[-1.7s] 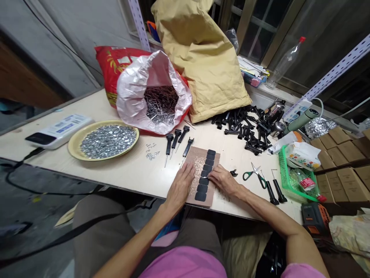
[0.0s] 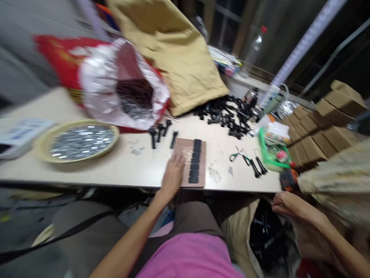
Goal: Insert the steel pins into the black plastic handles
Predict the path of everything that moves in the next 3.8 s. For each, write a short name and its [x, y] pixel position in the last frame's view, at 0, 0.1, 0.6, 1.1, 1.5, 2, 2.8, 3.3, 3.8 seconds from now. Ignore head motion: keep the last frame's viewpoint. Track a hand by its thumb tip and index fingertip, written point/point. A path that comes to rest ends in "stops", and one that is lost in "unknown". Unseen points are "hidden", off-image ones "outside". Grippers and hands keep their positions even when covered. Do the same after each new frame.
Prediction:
black plastic handle with steel pin: [173, 140] [173, 140] [173, 140] [168, 130] [172, 133] [170, 142] [191, 152] [196, 151] [194, 154]
left hand: [176, 166]/[184, 158] [178, 164]/[185, 155] [137, 151]/[143, 149] [138, 145]/[143, 146] [134, 142]/[140, 145] [139, 135]/[141, 141] [159, 144]/[159, 146] [165, 148]/[165, 148] [166, 147]/[165, 150]
right hand: [266, 203]/[271, 209] [249, 180]/[248, 184] [169, 142]/[173, 145] [159, 139]/[162, 142] [155, 131]/[146, 132] [154, 142]/[141, 141] [168, 148]/[168, 151] [171, 149]/[172, 154] [172, 151]/[171, 154]

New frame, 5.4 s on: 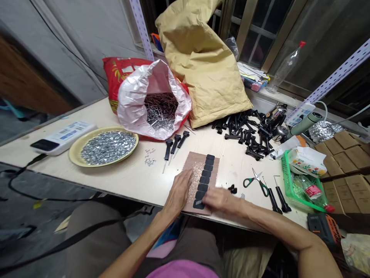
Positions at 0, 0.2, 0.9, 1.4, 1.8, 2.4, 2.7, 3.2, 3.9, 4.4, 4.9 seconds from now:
black plastic handle with steel pin: [225, 192] [227, 181] [227, 183] hidden hidden hidden hidden hidden hidden hidden hidden
black plastic handle with steel pin: [168, 149] [168, 149] [168, 149] [168, 149] [168, 143] [194, 135] [194, 154] [205, 166] [211, 176] stops
left hand: [188, 181]/[194, 169] [188, 181]/[193, 169] [184, 182]/[193, 169] [185, 181]/[193, 169] [150, 159]/[156, 156] [159, 155]/[166, 159] [165, 153]/[167, 156] [169, 161]/[172, 162] [178, 169]/[180, 169] [181, 170]/[184, 170] [181, 170]/[184, 171]
right hand: [207, 184]/[205, 185] [208, 178]/[207, 181] [205, 181]/[205, 186] [254, 226]/[255, 229] [162, 163]/[165, 164] [183, 131]/[177, 129] [178, 154]/[171, 153] [180, 163]/[176, 163] [185, 170]/[187, 173] [187, 172]/[188, 175] [187, 173]/[187, 175]

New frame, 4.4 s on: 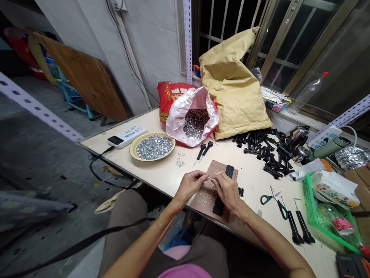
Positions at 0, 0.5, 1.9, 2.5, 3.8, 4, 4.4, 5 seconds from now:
black plastic handle with steel pin: [231, 187] [231, 187] [247, 190] [250, 178] hidden hidden hidden hidden
black plastic handle with steel pin: [207, 148] [207, 148] [207, 148] [207, 148] [207, 148] [209, 144] [215, 151] [216, 167]
left hand: [208, 176]/[209, 177] [208, 176]/[209, 177] [211, 187]/[216, 180] [208, 188]/[215, 179] [209, 188]/[217, 180] [191, 177]/[196, 172] [181, 164]/[185, 163] [191, 162]/[190, 166]
right hand: [212, 179]/[211, 182] [212, 180]/[211, 182] [231, 187]/[228, 193] [232, 181]/[229, 187] [208, 167]/[206, 168] [204, 155]/[204, 157] [202, 151]/[203, 155] [201, 165]/[194, 164]

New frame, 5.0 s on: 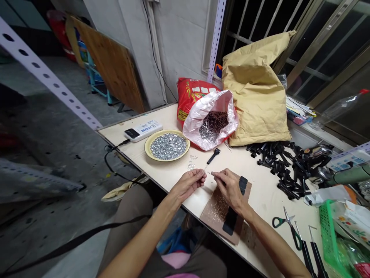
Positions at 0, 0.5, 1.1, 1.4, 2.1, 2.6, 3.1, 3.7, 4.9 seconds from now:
black plastic handle with steel pin: [231, 181] [237, 195] [243, 207] [245, 210] [247, 214] [249, 215] [243, 215] [238, 215] [239, 216]
left hand: [206, 172]/[203, 175] [211, 184]/[208, 182] [217, 192]/[216, 189] [218, 195]/[216, 195] [218, 197]/[216, 195] [218, 198]/[217, 200] [218, 200]/[216, 202] [216, 202]/[214, 205] [220, 203]/[216, 204]
right hand: [216, 177]/[209, 175] [220, 188]/[213, 184] [223, 195]/[216, 191] [220, 198]/[219, 197] [222, 199]/[221, 199] [223, 200]/[222, 200] [219, 202]/[219, 205] [218, 202]/[219, 212] [215, 206]/[219, 204]

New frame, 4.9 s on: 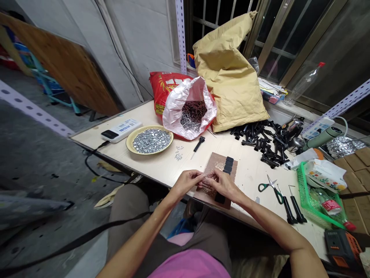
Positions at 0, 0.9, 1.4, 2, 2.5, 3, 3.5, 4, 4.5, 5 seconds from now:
black plastic handle with steel pin: [225, 184] [234, 176] [234, 178] [234, 182] [232, 183] [230, 180] [227, 179] [229, 175] stops
left hand: [207, 176]/[205, 179] [210, 170]/[207, 172] [208, 170]/[206, 173] [211, 173]/[208, 178] [211, 175]/[206, 180] [210, 178]/[203, 183] [204, 174]/[198, 179] [202, 168]/[200, 174] [199, 169]/[199, 177] [202, 168]/[197, 179]
right hand: [205, 181]/[208, 179] [217, 179]/[216, 172] [220, 175]/[216, 173] [217, 176]/[216, 178] [213, 177]/[213, 180] [210, 178]/[210, 179] [210, 177]/[209, 175] [207, 172]/[207, 174] [206, 171]/[207, 174] [208, 173]/[208, 178]

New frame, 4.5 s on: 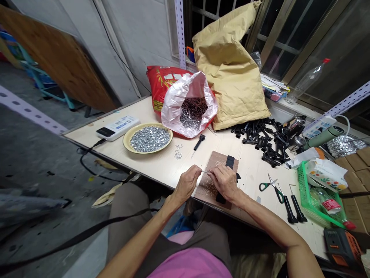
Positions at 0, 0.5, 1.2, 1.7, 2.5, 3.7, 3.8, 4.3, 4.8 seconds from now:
black plastic handle with steel pin: [230, 175] [232, 176] [230, 182] [234, 182] [253, 170] hidden hidden hidden hidden
black plastic handle with steel pin: [199, 143] [199, 143] [199, 143] [199, 143] [199, 143] [199, 143] [199, 143] [204, 140] [207, 142]
left hand: [200, 170]/[200, 177] [204, 168]/[198, 179] [207, 169]/[200, 179] [207, 169]/[203, 180] [211, 180]/[214, 168] [208, 181]/[215, 170] [208, 180]/[215, 169] [183, 158]/[186, 153] [180, 151]/[185, 155]
right hand: [208, 172]/[209, 174] [210, 173]/[210, 178] [208, 175]/[209, 177] [215, 175]/[214, 177] [235, 174]/[233, 179] [299, 260]/[301, 269] [262, 214]/[260, 220] [196, 148]/[197, 152] [201, 141]/[195, 140]

